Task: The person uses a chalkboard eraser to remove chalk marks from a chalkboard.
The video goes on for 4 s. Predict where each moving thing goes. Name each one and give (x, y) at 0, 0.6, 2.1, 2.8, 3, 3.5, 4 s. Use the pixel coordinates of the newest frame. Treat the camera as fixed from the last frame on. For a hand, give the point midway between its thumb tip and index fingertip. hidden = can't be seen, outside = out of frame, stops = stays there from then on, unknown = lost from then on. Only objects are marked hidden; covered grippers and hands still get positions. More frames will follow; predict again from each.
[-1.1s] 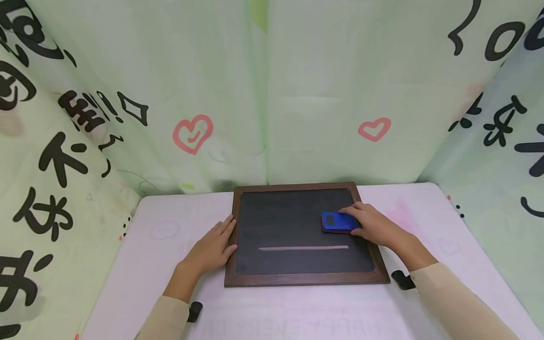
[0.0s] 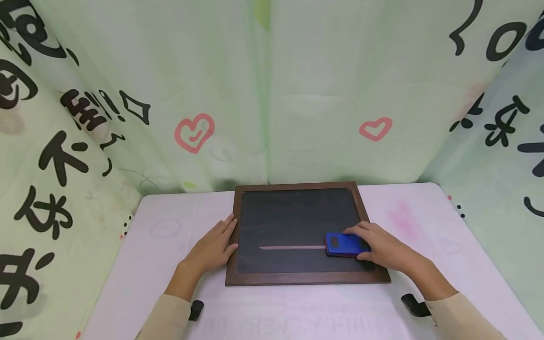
blue chalkboard eraser: (346, 245) (341, 246) (265, 245) (256, 246) (261, 246) (282, 244) (310, 244)
right hand: (355, 242) (348, 244) (275, 243) (267, 244) (272, 244) (293, 242) (321, 243)

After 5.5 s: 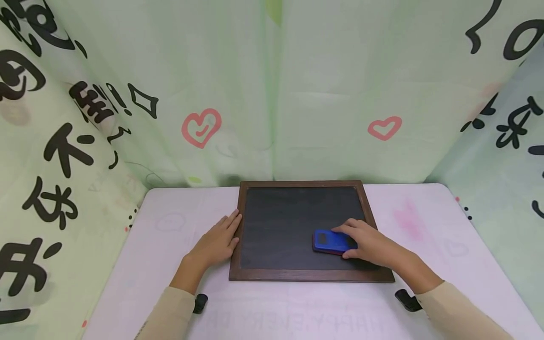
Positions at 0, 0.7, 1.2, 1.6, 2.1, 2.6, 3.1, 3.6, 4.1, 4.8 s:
blue chalkboard eraser: (332, 242) (296, 238) (271, 235) (261, 238) (260, 251) (273, 254) (300, 248) (336, 239) (350, 237) (364, 212)
right hand: (342, 241) (306, 238) (281, 234) (271, 237) (271, 249) (284, 251) (311, 246) (346, 237) (360, 236) (375, 216)

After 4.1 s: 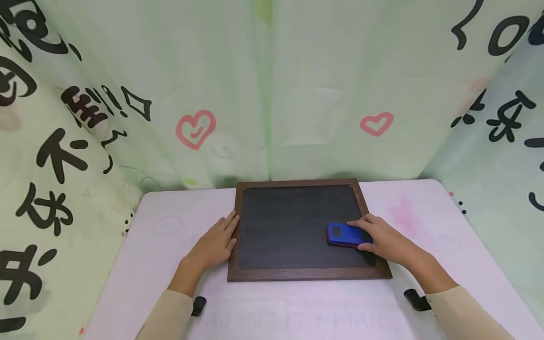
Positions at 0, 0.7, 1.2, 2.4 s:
blue chalkboard eraser: (347, 235) (361, 210) (402, 197) hidden
right hand: (357, 234) (371, 213) (409, 201) unknown

